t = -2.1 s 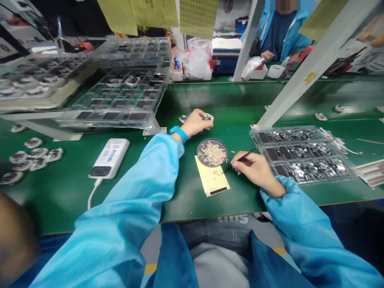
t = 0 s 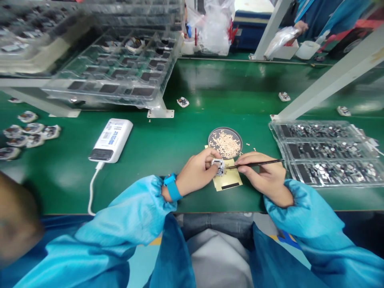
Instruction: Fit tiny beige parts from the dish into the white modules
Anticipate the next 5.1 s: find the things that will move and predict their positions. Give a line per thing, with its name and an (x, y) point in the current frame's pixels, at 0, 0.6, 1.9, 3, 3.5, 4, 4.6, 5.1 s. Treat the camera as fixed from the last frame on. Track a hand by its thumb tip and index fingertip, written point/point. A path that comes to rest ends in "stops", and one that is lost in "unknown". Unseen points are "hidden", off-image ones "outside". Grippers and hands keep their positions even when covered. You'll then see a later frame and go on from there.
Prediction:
black tweezers: (253, 164) (251, 160) (330, 164) (241, 142) (238, 143) (236, 145) (233, 147) (235, 142)
white plastic module: (218, 166) (218, 166) (214, 171) (210, 147) (213, 146) (213, 148) (218, 152) (219, 149)
small dark circuit board: hidden hidden (319, 169) (218, 150) (214, 147) (214, 150) (218, 154) (218, 151)
left hand: (218, 166)/(220, 161) (219, 169)/(221, 161) (223, 170)/(220, 166) (206, 147)/(211, 139) (215, 156)/(213, 136) (215, 155)/(215, 139) (220, 157)/(221, 146) (218, 153)/(221, 147)
right hand: (237, 168)/(238, 165) (235, 165)/(235, 164) (312, 168)/(320, 167) (222, 149)/(224, 151) (221, 148)/(221, 151) unknown

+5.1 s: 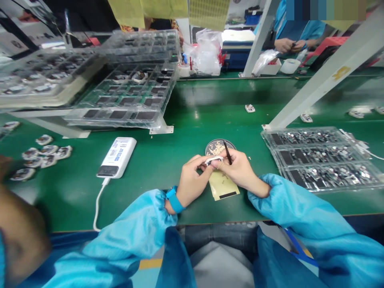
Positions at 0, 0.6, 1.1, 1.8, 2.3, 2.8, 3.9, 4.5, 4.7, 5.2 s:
black tweezers: (228, 154) (223, 165) (223, 163) (241, 152) (249, 145) (240, 167) (253, 168) (235, 181) (244, 173) (244, 169)
white plastic module: (214, 161) (211, 165) (209, 162) (185, 118) stops
white plastic module: (140, 77) (140, 77) (140, 77) (140, 77) (138, 75) hidden (215, 176) stops
left hand: (214, 164)/(217, 158) (210, 167)/(216, 162) (210, 162)/(216, 155) (178, 105)/(179, 113) (147, 80)/(136, 75) unknown
right hand: (210, 162)/(218, 163) (218, 167)/(213, 164) (218, 165)/(215, 162) (233, 152)/(235, 158) (242, 141)/(240, 154) (232, 176)/(232, 174) (241, 175)/(243, 172) (228, 189)/(226, 187) (233, 180)/(233, 179) (233, 174)/(232, 172)

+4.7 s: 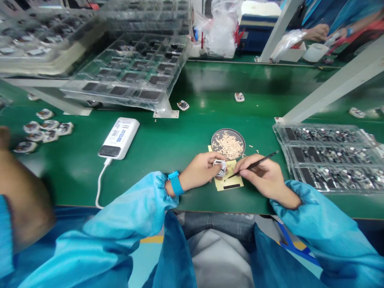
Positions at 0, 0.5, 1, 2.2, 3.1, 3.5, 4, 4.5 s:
black tweezers: (253, 165) (254, 161) (256, 169) (257, 165) (344, 172) (351, 170) (242, 148) (236, 146)
white plastic module: (220, 168) (220, 167) (221, 167) (221, 167) (225, 174) (222, 174) (214, 149) (216, 148)
small dark circuit board: hidden hidden hidden hidden (329, 174) (331, 169) (219, 156) (218, 152)
left hand: (223, 166)/(227, 161) (223, 166)/(228, 161) (223, 165)/(227, 160) (223, 171)/(228, 160) (229, 172)/(225, 168) (231, 171)/(226, 171) (217, 150)/(217, 144) (216, 159)/(219, 140)
right hand: (240, 171)/(241, 170) (240, 165)/(240, 163) (239, 172)/(238, 169) (243, 171)/(245, 167) (329, 171)/(330, 169) (327, 171)/(331, 164) (228, 156)/(229, 153) (221, 152)/(224, 155)

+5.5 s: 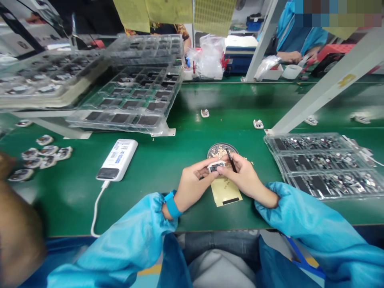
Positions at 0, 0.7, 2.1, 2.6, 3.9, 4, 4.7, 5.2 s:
black tweezers: (232, 161) (232, 159) (243, 150) (241, 180) (251, 176) (250, 176) (249, 173) (321, 177)
white plastic module: (216, 166) (219, 166) hidden (178, 120) stops
white plastic module: (205, 113) (205, 113) (196, 113) (209, 146) (217, 182) (217, 182) (218, 178) (223, 179)
left hand: (219, 173)/(218, 158) (218, 170)/(222, 163) (199, 119)/(192, 108) (220, 154)/(210, 138) (221, 180)/(223, 175) (220, 180)/(223, 175) (220, 175)/(224, 169) (219, 172)/(220, 166)
right hand: (218, 169)/(221, 162) (215, 165)/(222, 168) (236, 150)/(233, 152) (235, 185)/(236, 182) (234, 181)/(234, 178) (234, 181)/(234, 178) (235, 178)/(237, 177) (316, 170)/(297, 177)

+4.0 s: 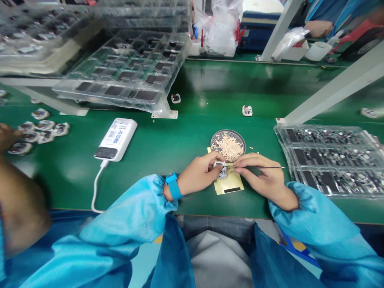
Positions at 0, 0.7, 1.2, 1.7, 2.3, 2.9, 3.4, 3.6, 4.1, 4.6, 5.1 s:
black tweezers: (256, 166) (255, 162) (340, 173) (360, 175) (256, 153) (238, 153) (239, 151) (238, 153) (236, 151) (244, 147) (231, 157)
white plastic module: (220, 170) (221, 166) (232, 168) (228, 173) (214, 162) (217, 155) (222, 155) (221, 154) (224, 154) (224, 156) (220, 157)
small dark circuit board: hidden hidden hidden (342, 179) (237, 154) (218, 157) (221, 157) (220, 157) (222, 156) (222, 158) (219, 159)
left hand: (222, 168)/(226, 163) (223, 163)/(227, 158) (222, 159)/(223, 154) (227, 170)/(217, 157) (217, 150)/(220, 151) (218, 166)/(223, 146) (221, 162)/(223, 147) (221, 162)/(221, 146) (222, 161)/(226, 151) (219, 159)/(226, 152) (218, 160)/(226, 152)
right hand: (237, 170)/(238, 167) (239, 167)/(241, 166) (337, 165)/(309, 171) (339, 177)/(347, 173) (240, 155)/(242, 152) (222, 158)/(226, 164) (223, 156)/(230, 166) (223, 157)/(230, 155) (219, 156)/(227, 159) (228, 149)/(228, 147) (225, 160)/(221, 158)

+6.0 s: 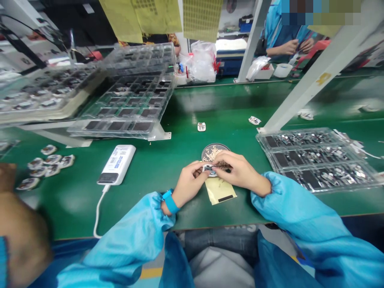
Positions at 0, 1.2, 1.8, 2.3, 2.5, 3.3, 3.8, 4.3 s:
black tweezers: (222, 166) (232, 178) (238, 171) (244, 171) (242, 172) (240, 171) (239, 170) (344, 174)
white plastic module: (209, 170) (168, 125) stops
white plastic module: (202, 126) (196, 127) (207, 179) (206, 175) (207, 175) (206, 175) (207, 174) (219, 179)
left hand: (210, 171)/(214, 166) (206, 131)/(198, 125) (219, 188)/(217, 172) (214, 173)/(214, 169) (214, 173)/(214, 169) (214, 172)/(215, 168) (213, 169)/(214, 166) (221, 181)/(215, 168)
right hand: (216, 169)/(212, 166) (226, 184)/(226, 182) (235, 175)/(236, 173) (232, 175)/(233, 171) (230, 176)/(229, 173) (229, 177)/(229, 171) (232, 177)/(233, 174) (321, 172)/(324, 172)

